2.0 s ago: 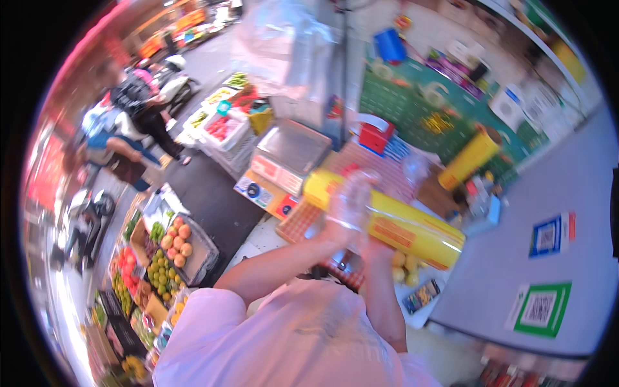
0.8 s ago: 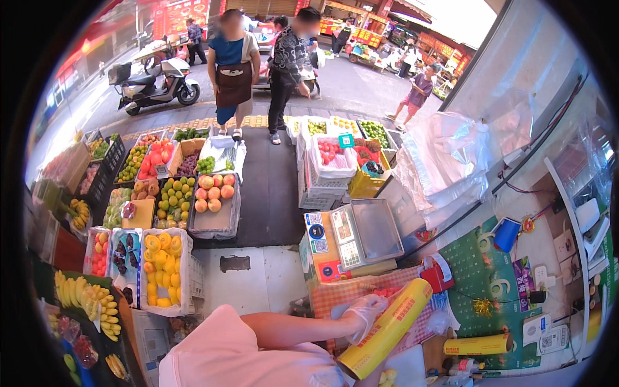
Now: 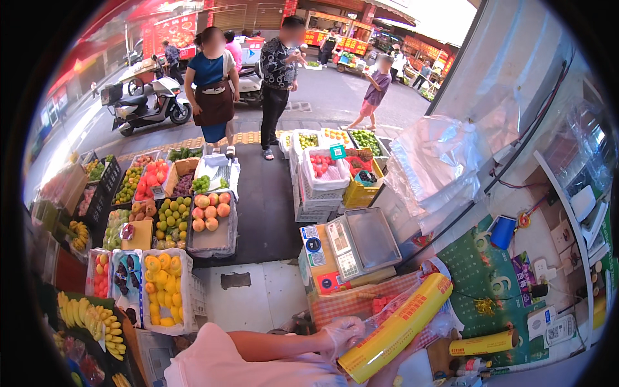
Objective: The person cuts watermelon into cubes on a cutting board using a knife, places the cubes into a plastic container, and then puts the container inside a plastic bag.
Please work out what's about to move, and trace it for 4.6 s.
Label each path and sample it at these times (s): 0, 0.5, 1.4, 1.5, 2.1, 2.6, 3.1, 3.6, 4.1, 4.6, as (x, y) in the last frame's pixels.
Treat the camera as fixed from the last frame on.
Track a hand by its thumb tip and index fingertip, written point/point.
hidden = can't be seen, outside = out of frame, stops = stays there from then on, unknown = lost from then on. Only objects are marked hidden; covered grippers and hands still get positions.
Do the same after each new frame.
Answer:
yellow cling film roll: (398, 327) (392, 326) (393, 335) (392, 334) (412, 350) (419, 333) (416, 328) (414, 328) (410, 326) (430, 342)
clear container of watermelon cubes: (392, 308) (392, 308) (392, 308) (392, 308) (392, 308) (392, 308) (392, 308) (393, 309) (398, 304) (413, 317)
left hand: (365, 330)/(366, 331) (382, 301)/(381, 306) (390, 294)/(388, 309) (382, 304)/(382, 313) (388, 277)/(388, 281) (390, 259)/(389, 261) (388, 295)/(382, 293) (384, 294)/(381, 295) (388, 290)/(389, 292) (407, 299)/(411, 315)
right hand: (421, 336)/(411, 317) (415, 335)/(401, 321) (406, 342)/(393, 330) (408, 342)/(395, 329) (412, 355)/(400, 336) (421, 344)/(412, 335) (410, 335)/(409, 338) (409, 335)/(405, 336) (407, 343)/(401, 333) (430, 364)/(418, 346)

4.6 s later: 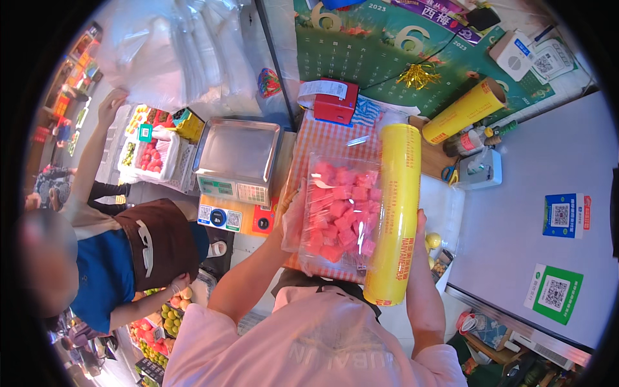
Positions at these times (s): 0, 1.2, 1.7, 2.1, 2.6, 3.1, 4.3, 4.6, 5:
yellow cling film roll: (395, 214) (418, 231) (465, 149) stops
clear container of watermelon cubes: (339, 213) (383, 277) (382, 307) (364, 290) (384, 290) (396, 323) (388, 273) (388, 265) (358, 276)
left hand: (314, 187)/(342, 190) (342, 271)/(366, 249) (349, 290)/(375, 275) (322, 276)/(351, 263) (337, 271)/(359, 258) (353, 271)/(356, 278) (291, 272)/(317, 241) (313, 271)/(330, 234) (293, 278)/(315, 265)
right hand: (423, 211)/(390, 202) (385, 266)/(391, 241) (425, 159)/(446, 153) (415, 175)/(432, 168) (415, 266)/(387, 252) (423, 301)/(388, 289) (430, 229)/(402, 214) (433, 237)/(407, 211) (385, 250)/(363, 241)

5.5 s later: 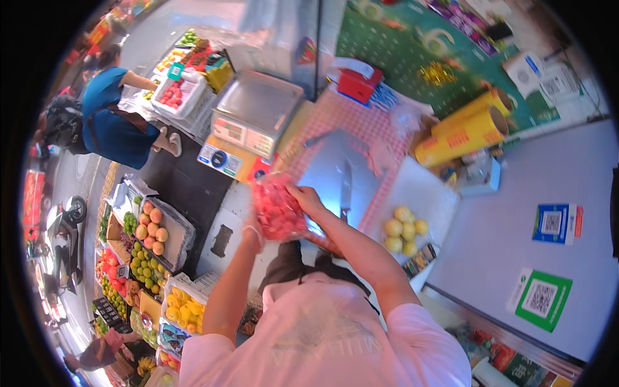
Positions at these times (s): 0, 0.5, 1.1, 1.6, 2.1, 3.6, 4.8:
clear container of watermelon cubes: (279, 207) (283, 204) (283, 204) (283, 204) (283, 204) (283, 204) (291, 200)
translucent plastic bag: hidden (238, 5) (228, 1) (218, 240) (212, 326) (200, 325) (232, 282)
left hand: (255, 202)/(268, 211) (229, 199)/(238, 200) (221, 212)/(231, 211) (187, 257)/(190, 252) (197, 355)/(191, 350) (191, 344)/(190, 342) (199, 302)/(197, 300)
right hand: (291, 188)/(293, 197) (241, 16)/(240, 13) (227, 16)/(235, 11) (214, 293)/(201, 293) (202, 282)/(198, 268) (181, 284)/(171, 278) (299, 177)/(295, 187)

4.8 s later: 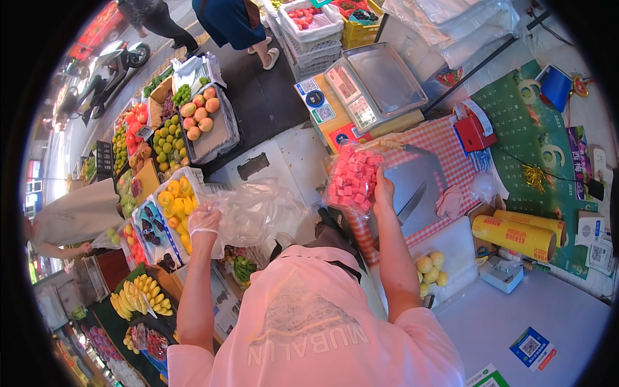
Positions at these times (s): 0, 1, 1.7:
clear container of watermelon cubes: (354, 179) (324, 196) (172, 177)
translucent plastic bag: (259, 213) (240, 203) (158, 204)
left hand: (214, 210)/(213, 207) (206, 196)/(199, 184) (190, 257)/(180, 251)
right hand: (382, 167)/(370, 172) (338, 163)/(321, 166) (170, 150)/(160, 160)

